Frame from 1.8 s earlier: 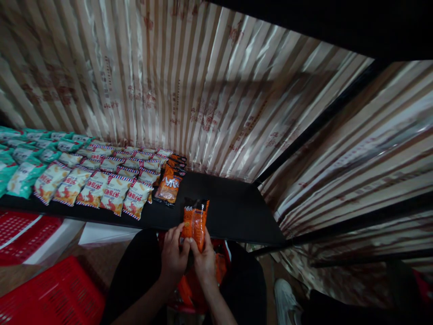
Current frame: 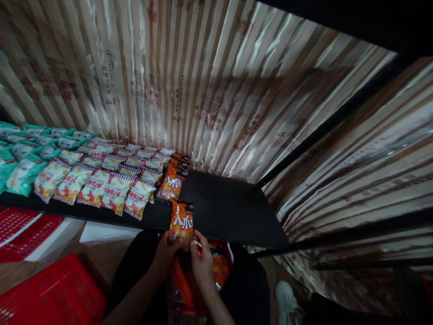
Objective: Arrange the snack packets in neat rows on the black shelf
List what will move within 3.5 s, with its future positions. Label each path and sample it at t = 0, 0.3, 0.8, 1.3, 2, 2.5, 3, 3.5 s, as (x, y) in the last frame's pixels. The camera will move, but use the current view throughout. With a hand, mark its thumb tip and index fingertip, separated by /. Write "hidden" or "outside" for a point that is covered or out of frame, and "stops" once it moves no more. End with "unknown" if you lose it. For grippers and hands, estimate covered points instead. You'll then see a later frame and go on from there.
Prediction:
orange snack packet with black ends: (181, 226) (185, 226) (184, 223) (182, 214) (172, 195) stops
left hand: (185, 238)/(180, 233) (186, 239)/(184, 233) (180, 237)/(183, 229) (172, 228)/(169, 218) (168, 224)/(169, 210) (167, 216)/(166, 203) (170, 208)/(165, 194) (170, 208)/(165, 195)
right hand: (194, 242)/(194, 232) (193, 238)/(194, 230) (188, 236)/(185, 229) (182, 225)/(184, 218) (175, 204)/(177, 198) (174, 204)/(175, 196) (182, 199)/(181, 194) (184, 184)/(184, 180)

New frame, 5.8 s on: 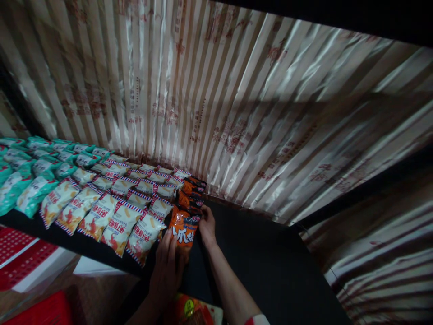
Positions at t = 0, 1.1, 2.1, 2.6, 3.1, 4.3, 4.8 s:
right hand: (199, 213)/(198, 207) (197, 204)/(198, 210) (185, 239)/(188, 232) (182, 239)/(184, 231) (201, 265)/(201, 255) outside unknown

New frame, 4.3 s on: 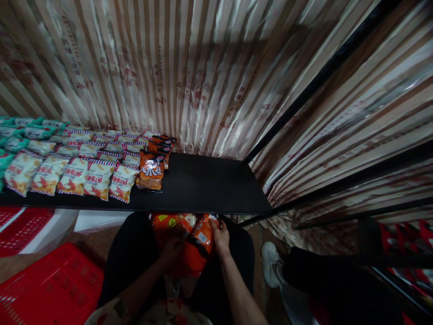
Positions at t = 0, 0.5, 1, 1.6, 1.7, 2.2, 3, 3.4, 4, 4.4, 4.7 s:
orange snack packet with black ends: (202, 237) (188, 246) (190, 253) (189, 243) (188, 242) (180, 232) (175, 236) (175, 239) (171, 241) (170, 238) (167, 234)

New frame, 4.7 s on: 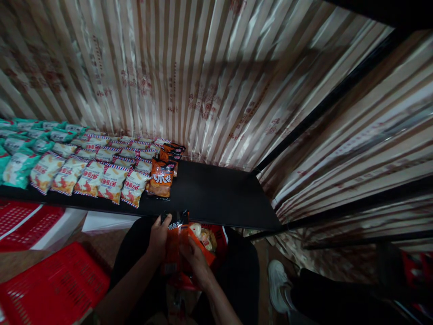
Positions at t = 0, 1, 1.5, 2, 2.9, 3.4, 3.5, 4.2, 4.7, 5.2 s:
orange snack packet with black ends: (175, 243) (180, 229) (179, 229) (180, 230) (184, 230) (178, 232) (178, 231) (174, 229) (170, 231) (169, 234)
left hand: (171, 215)/(171, 213) (176, 234)/(177, 230) (174, 246)/(171, 236) (173, 240)/(172, 236) (174, 238)/(174, 231) (171, 241)/(172, 232) (172, 240)/(173, 232) (174, 237)/(175, 233) (175, 237)/(176, 235) (171, 237)/(177, 240)
right hand: (182, 245)/(179, 233) (183, 247)/(186, 226) (181, 247)/(185, 226) (184, 245)/(187, 226) (185, 247)/(191, 229) (182, 254)/(186, 231) (181, 253)/(184, 230) (177, 259)/(177, 236) (174, 265)/(172, 240) (173, 264)/(166, 251)

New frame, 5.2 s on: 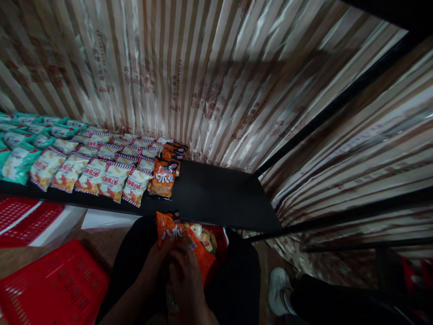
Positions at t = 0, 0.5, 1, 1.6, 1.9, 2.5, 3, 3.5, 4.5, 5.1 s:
orange snack packet with black ends: (171, 235) (173, 241) (180, 254) (184, 248) (186, 241) (176, 222) (173, 217) (170, 215) (163, 193) (160, 188)
left hand: (173, 238)/(179, 241) (175, 245)/(180, 242) (179, 251)/(183, 252) (178, 263)/(185, 248) (177, 263)/(182, 245) (171, 242)/(174, 231) (168, 237)/(170, 228) (166, 234)/(168, 224) (158, 216)/(151, 201) (157, 205)/(145, 192)
right hand: (175, 266)/(168, 252) (189, 240)/(189, 233) (194, 233)/(189, 231) (199, 224)/(198, 226) (202, 217)/(199, 219) (184, 232)/(181, 223) (171, 246)/(172, 229) (172, 232)/(172, 221) (162, 202)/(166, 193) (162, 197)/(167, 187)

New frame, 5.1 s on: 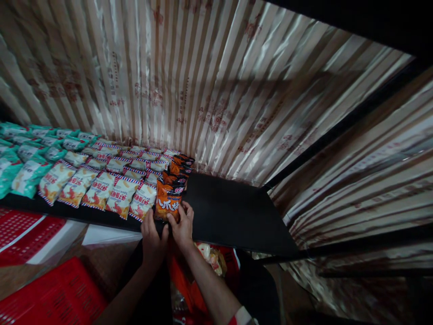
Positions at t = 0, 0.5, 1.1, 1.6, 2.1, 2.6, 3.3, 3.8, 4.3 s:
left hand: (165, 224)/(153, 209) (168, 220)/(157, 207) (170, 217)/(161, 204) (169, 216)/(161, 202) (166, 215)/(161, 201) (165, 214)/(159, 201) (172, 217)/(164, 204) (175, 215)/(176, 202) (175, 216)/(177, 203)
right hand: (170, 214)/(175, 203) (173, 217)/(182, 201) (174, 214)/(182, 200) (174, 213)/(179, 202) (178, 213)/(179, 203) (175, 213)/(175, 205) (178, 214)/(177, 204) (182, 212)/(179, 203) (193, 184)/(193, 180)

